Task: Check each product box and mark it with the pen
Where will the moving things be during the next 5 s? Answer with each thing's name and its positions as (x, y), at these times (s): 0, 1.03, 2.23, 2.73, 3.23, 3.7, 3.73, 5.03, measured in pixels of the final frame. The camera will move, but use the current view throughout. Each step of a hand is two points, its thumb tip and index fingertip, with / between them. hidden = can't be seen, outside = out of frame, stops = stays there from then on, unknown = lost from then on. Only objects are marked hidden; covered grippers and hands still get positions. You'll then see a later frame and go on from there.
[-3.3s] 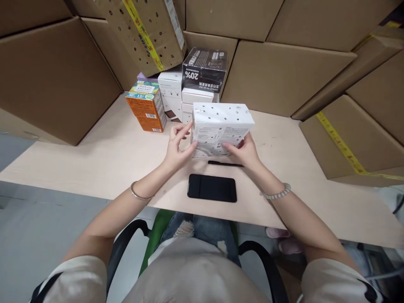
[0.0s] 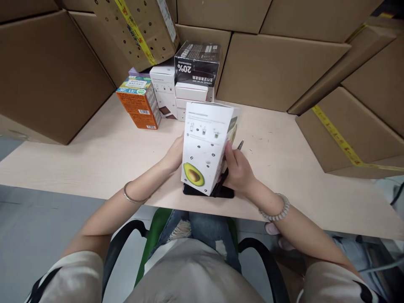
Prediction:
white Super Meal avocado box: (208, 147) (211, 134) (209, 127) (209, 128) (209, 128) (201, 123) stops
black pen: (227, 169) (267, 185) (232, 145) (219, 145) (217, 145) (196, 172) (198, 171) (197, 167)
left hand: (198, 133)/(202, 134) (194, 144)/(187, 119) (200, 149)/(186, 118) (196, 144)/(187, 119) (197, 145)/(186, 119) (196, 140)/(179, 114) stops
right hand: (213, 168)/(216, 136) (248, 168)/(229, 148) (194, 132)/(200, 135) (192, 136)/(197, 143) (192, 136)/(197, 142) (219, 159)/(213, 161) (222, 161)/(215, 163) (213, 197)/(206, 176)

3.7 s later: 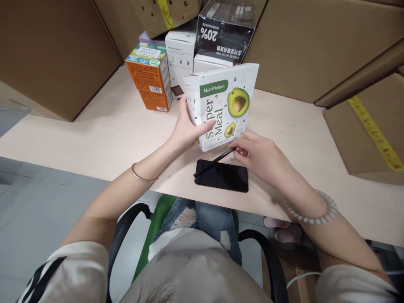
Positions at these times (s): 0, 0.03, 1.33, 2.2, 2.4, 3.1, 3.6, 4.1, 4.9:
white Super Meal avocado box: (221, 106) (221, 106) (227, 108) (229, 110) (229, 110) (236, 110) (240, 109) (252, 108) (271, 113)
black pen: (215, 162) (217, 161) (221, 155) stops
black smartphone: (222, 176) (222, 176) (218, 177) (259, 139) (260, 139) (214, 171) (209, 179) (213, 181) (213, 181)
right hand: (237, 149)/(230, 151) (239, 152)/(231, 153) (225, 189)/(219, 167) (238, 171)/(271, 133) (239, 170)/(270, 134) (220, 185)/(216, 159) (213, 195)/(212, 171) (247, 140)/(263, 117) (294, 116)/(293, 116)

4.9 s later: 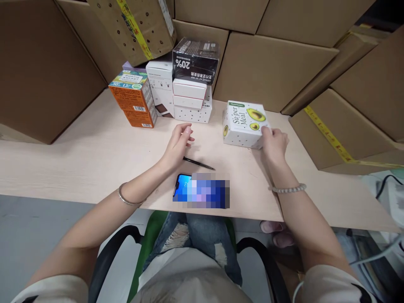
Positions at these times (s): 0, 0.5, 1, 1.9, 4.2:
white Super Meal avocado box: (244, 124) (247, 118) (247, 112) stops
black 20% chocolate oat box: (196, 61) (196, 61) (196, 61) (204, 57) (219, 140)
left hand: (190, 126)/(190, 126) (190, 129)/(191, 128) (190, 129)/(193, 129) (187, 127)/(186, 125) (196, 142)/(197, 127)
right hand: (263, 125)/(264, 125) (231, 132)/(248, 121) (235, 124)/(247, 113) (221, 56)/(212, 73) (247, 132)/(221, 133)

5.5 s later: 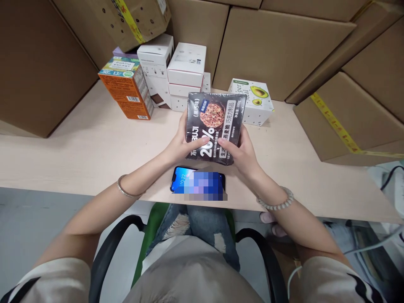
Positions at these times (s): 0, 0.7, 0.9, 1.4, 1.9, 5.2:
black 20% chocolate oat box: (215, 128) (214, 130) (211, 127) (184, 108) (188, 113) (186, 109)
black pen: hidden hidden hidden (199, 146) (258, 158) (197, 149)
black smartphone: (198, 182) (198, 182) (198, 182) (198, 182) (198, 182) (225, 133)
left hand: (209, 142)/(197, 108) (201, 135)/(191, 111) (201, 131)/(194, 115) (178, 116)/(169, 100) (183, 120)/(172, 103) (182, 122)/(165, 90)
right hand: (218, 138)/(226, 117) (219, 136)/(224, 124) (231, 129)/(222, 119) (207, 150)/(205, 150) (219, 153)/(220, 155) (217, 159)/(235, 124)

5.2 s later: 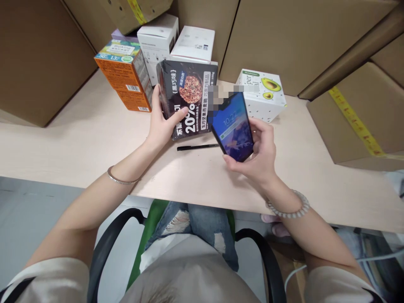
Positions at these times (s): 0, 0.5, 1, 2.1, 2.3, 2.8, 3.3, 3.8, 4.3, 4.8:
black 20% chocolate oat box: (189, 98) (194, 103) (194, 102) (268, 55) (268, 65) (267, 66) (272, 64) stops
black smartphone: (232, 128) (200, 169) (200, 173) stops
slim white box with red lettering: (194, 45) (194, 45) (194, 45) (194, 45) (194, 45) (194, 45) (190, 46) (198, 70) (228, 80) (233, 97)
left hand: (184, 114)/(166, 79) (186, 118)/(169, 87) (191, 112)/(179, 99) (183, 106)/(184, 103) (183, 108)/(185, 105) (189, 113)/(191, 111) (192, 117)/(194, 116) (174, 94)/(189, 107) (212, 143)/(207, 109) (206, 148)/(210, 106)
right hand: (221, 156)/(243, 119) (209, 181)/(198, 158) (209, 184)/(199, 160) (252, 110)/(257, 75) (260, 98)/(263, 66) (259, 88)/(258, 68) (197, 87)/(190, 50) (211, 116)/(199, 103) (209, 142)/(221, 109) (222, 134)/(201, 125)

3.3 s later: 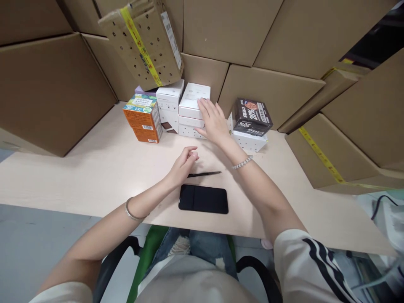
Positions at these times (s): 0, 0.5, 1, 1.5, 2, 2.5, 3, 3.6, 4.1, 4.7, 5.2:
black pen: (205, 174) (205, 174) (205, 174) (205, 174) (205, 174) (205, 174) (205, 174) (203, 174) (216, 188) (268, 195) (269, 196)
slim white box with red lettering: (194, 100) (202, 121) (224, 132) (228, 143) (195, 147) (210, 151) (203, 132) (208, 160) (209, 157) (207, 161) (208, 162)
left hand: (196, 152)/(197, 149) (184, 138)/(193, 143) (214, 176)/(209, 148) (209, 180)/(211, 146) (176, 135)/(202, 141) (194, 145)/(207, 146) (196, 153)/(193, 137) (204, 167)/(201, 152) (199, 165)/(201, 160) (206, 179)/(209, 173) (207, 182)/(208, 180)
right hand: (199, 126)/(194, 102) (211, 151)/(201, 141) (210, 174)/(219, 146) (221, 169)/(203, 157) (202, 193)/(211, 154) (219, 177)/(211, 172) (210, 177)/(217, 151) (216, 173)/(214, 164) (226, 174)/(229, 177) (228, 179)/(228, 179) (228, 176)/(232, 183)

